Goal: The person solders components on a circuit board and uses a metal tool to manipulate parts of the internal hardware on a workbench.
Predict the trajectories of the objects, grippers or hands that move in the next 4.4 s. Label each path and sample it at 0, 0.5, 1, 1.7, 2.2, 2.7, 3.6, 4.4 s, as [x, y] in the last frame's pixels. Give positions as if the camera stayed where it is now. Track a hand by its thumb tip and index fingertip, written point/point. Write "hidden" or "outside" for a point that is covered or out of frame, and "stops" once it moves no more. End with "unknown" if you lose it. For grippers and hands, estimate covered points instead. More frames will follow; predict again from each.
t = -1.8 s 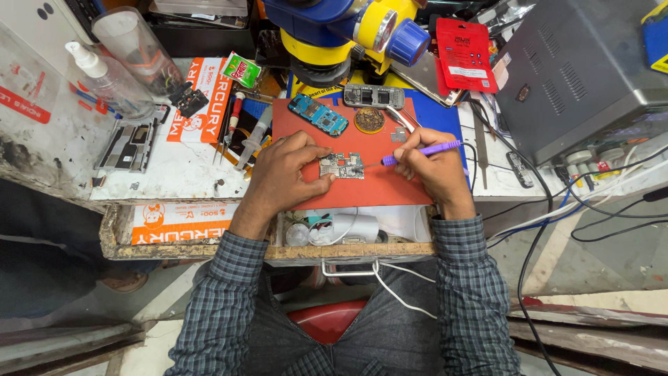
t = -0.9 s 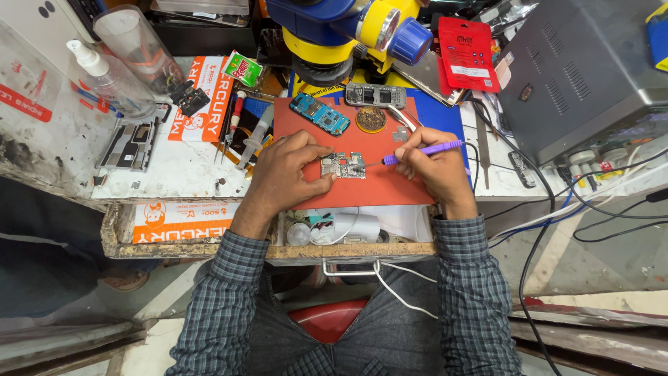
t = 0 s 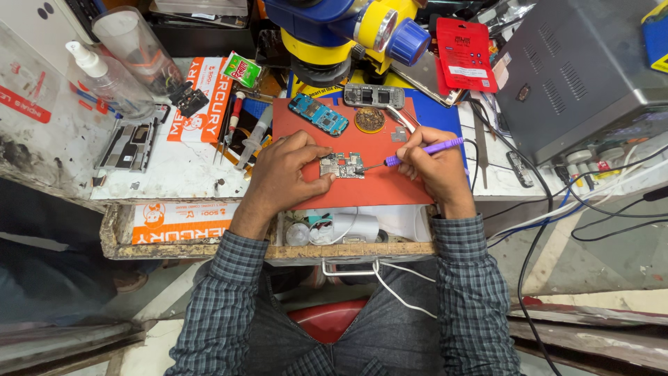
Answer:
purple soldering iron: [415, 153] [416, 152] [416, 153] [401, 137] [388, 123] [388, 122] [388, 124] [383, 127]
left hand: [332, 178]/[327, 153] [331, 179]/[327, 154] [331, 180]/[327, 155] [315, 166]/[309, 144] [302, 157]/[294, 134] stops
right hand: [404, 149]/[406, 154] [407, 146]/[406, 152] [406, 148]/[408, 153] [390, 133]/[391, 141] [376, 118]/[377, 124] [376, 119]/[376, 125] [377, 121]/[374, 126] [370, 124]/[374, 129]

